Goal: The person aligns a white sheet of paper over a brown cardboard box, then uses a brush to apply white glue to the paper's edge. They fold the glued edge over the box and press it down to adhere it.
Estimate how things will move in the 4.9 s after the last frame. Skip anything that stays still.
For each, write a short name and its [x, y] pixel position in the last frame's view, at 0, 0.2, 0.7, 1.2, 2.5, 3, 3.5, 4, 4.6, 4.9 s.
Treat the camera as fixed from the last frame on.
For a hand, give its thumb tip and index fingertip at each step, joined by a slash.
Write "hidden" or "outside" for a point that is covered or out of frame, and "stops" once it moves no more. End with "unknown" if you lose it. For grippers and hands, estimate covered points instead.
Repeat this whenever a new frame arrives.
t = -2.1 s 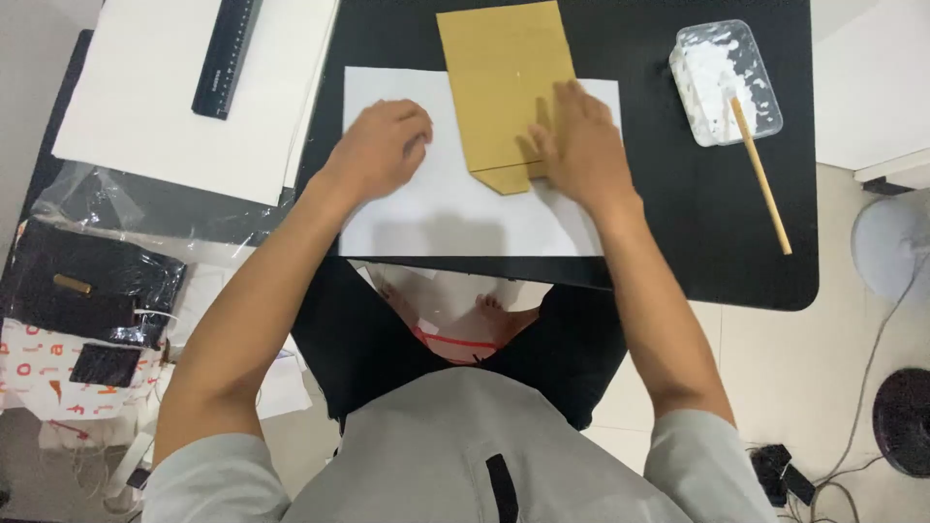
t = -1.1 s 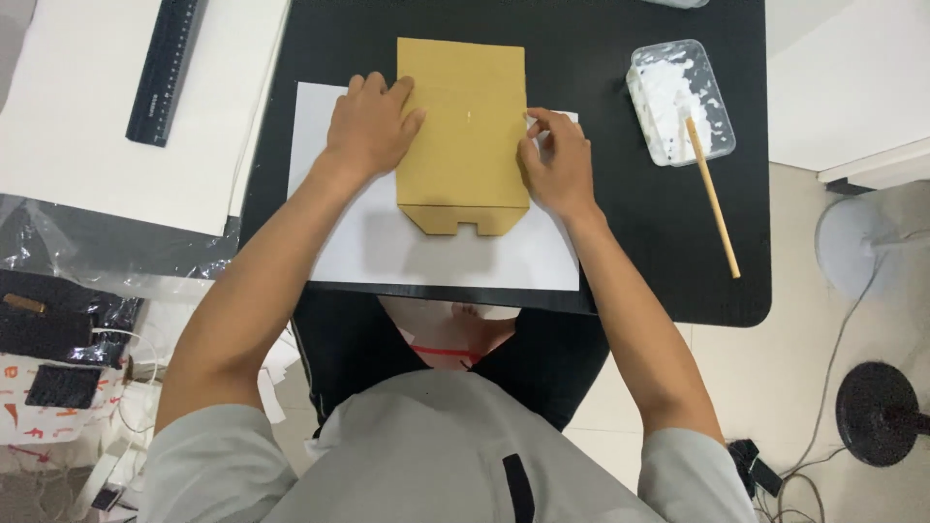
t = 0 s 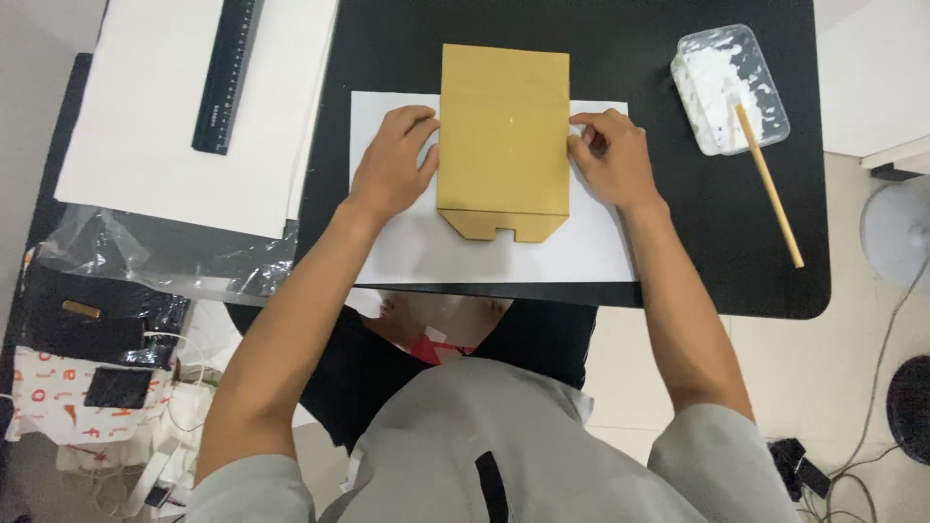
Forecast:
brown cardboard template: [504, 141] [505, 140] [504, 141] [506, 139] [508, 130] [511, 123] [511, 119] stops

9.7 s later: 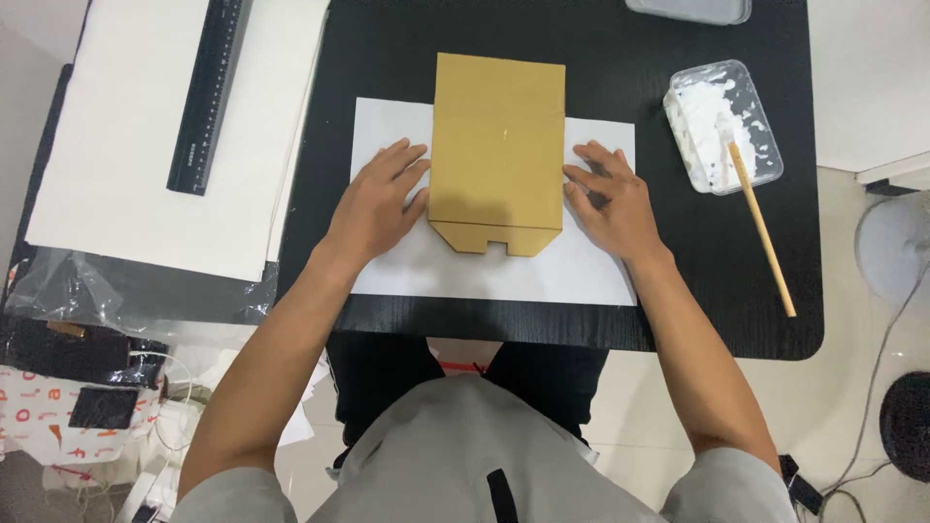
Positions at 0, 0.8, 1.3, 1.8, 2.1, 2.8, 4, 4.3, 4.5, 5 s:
brown cardboard template: [497, 153] [500, 150] [499, 149] [501, 149] [499, 151] [519, 152] stops
white paper sheet: [493, 261] [493, 261] [493, 261] [493, 261] [493, 261] [493, 261] [512, 262] [555, 235] [558, 234] [551, 241]
left hand: [426, 191]/[429, 163] [426, 191]/[428, 163] [426, 190]/[428, 162] [424, 190]/[427, 165] [424, 192]/[428, 166] [419, 182]/[402, 146] [423, 153]/[413, 143] [492, 168]/[463, 145] [513, 187]/[481, 156] [522, 203]/[505, 162]
right hand: [566, 184]/[563, 170] [565, 184]/[563, 170] [564, 183]/[563, 169] [566, 183]/[563, 172] [564, 185]/[563, 172] [565, 184]/[562, 171] [854, 306]/[769, 295] unknown

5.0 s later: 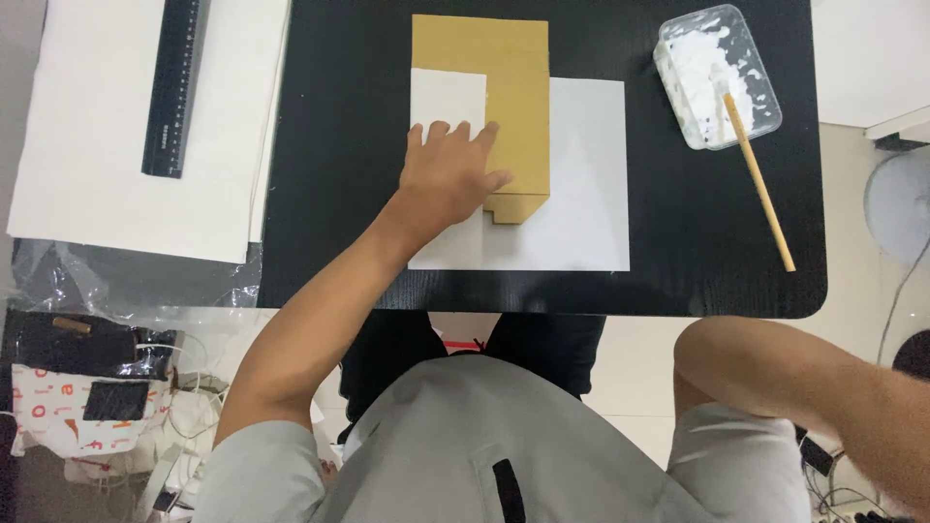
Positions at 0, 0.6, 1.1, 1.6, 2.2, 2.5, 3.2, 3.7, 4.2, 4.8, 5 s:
white paper sheet: [541, 211] [506, 225] [484, 200] [486, 202] [486, 201] [484, 201] [482, 186] [486, 184] [490, 190] [535, 232] [536, 229]
left hand: [506, 171]/[489, 129] [448, 167]/[475, 153] [457, 173]/[481, 152] [465, 179]/[490, 150] [466, 181]/[484, 137] [469, 178]/[484, 137] [407, 244]/[432, 220] [422, 318]/[440, 308] [456, 158]/[469, 146] stops
right hand: [887, 72]/[777, 117] [544, 154]/[553, 115] [530, 163]/[544, 126] [524, 171]/[542, 130] [516, 175]/[493, 134] [516, 176]/[486, 138] [515, 168]/[490, 137] [514, 169]/[488, 138] [518, 172]/[489, 139] [581, 150]/[621, 95] [597, 159]/[644, 97]

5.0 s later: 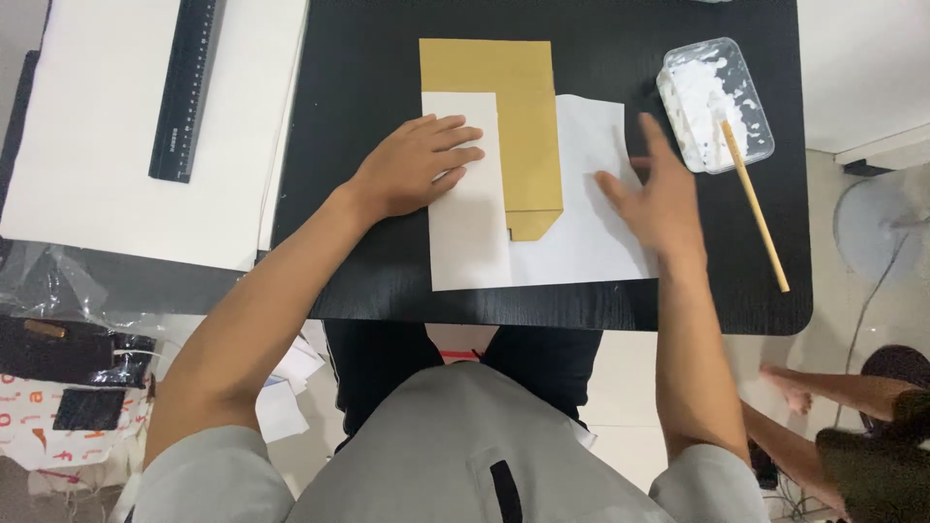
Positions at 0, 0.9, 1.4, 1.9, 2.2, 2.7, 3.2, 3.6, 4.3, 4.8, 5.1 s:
brown cardboard template: [510, 128] [510, 128] [510, 128] [479, 66] [475, 65] [477, 67] [476, 68] [469, 65] [477, 71] stops
white paper sheet: [541, 243] [492, 191] stops
right hand: [603, 177]/[649, 121] [483, 203]/[500, 209] [473, 211]/[489, 173] [511, 168]/[551, 118] [516, 228]/[568, 176] [544, 322]/[582, 270] [512, 169]/[499, 136] [484, 124]/[474, 103] [512, 267]/[541, 192] [566, 332]/[579, 277] [552, 248]/[552, 214]

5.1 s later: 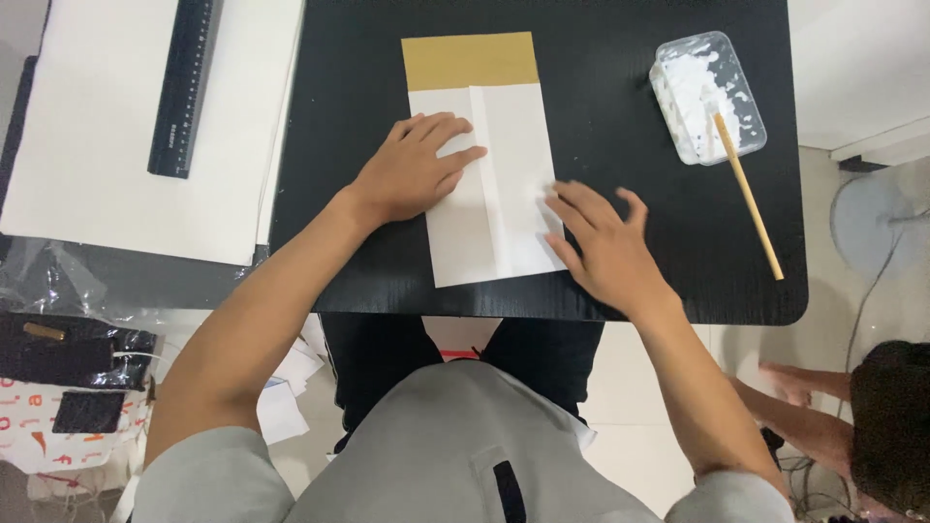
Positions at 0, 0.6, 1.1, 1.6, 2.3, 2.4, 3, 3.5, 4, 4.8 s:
brown cardboard template: [471, 61] [470, 66] [470, 64] [471, 66] [468, 66] [462, 67] [448, 69] [485, 116] [467, 84] [459, 92]
white paper sheet: [487, 182] [484, 190] [483, 188] [485, 190] [485, 192] [482, 192] [478, 185] [523, 192] [521, 189] [509, 190]
wooden glue brush: [747, 190] [747, 190] [747, 190] [747, 190] [747, 190] [747, 190] [747, 190] [747, 190] [803, 157] [824, 46]
left hand: [458, 173]/[479, 155] [457, 177]/[481, 160] [410, 176]/[428, 142] [419, 335]/[427, 322] [463, 159]/[478, 153] [459, 163]/[471, 156] [452, 166]/[462, 139] [463, 159]/[461, 154] [564, 141]/[542, 138] [564, 125]/[557, 124]
right hand: [547, 238]/[548, 204] [486, 127]/[470, 109] [477, 139]/[469, 106] [478, 140]/[469, 107] [501, 134]/[478, 98] [489, 157]/[480, 114] [544, 258]/[548, 254] [652, 241]/[660, 244] [786, 158]/[802, 142] [807, 48]/[799, 53]

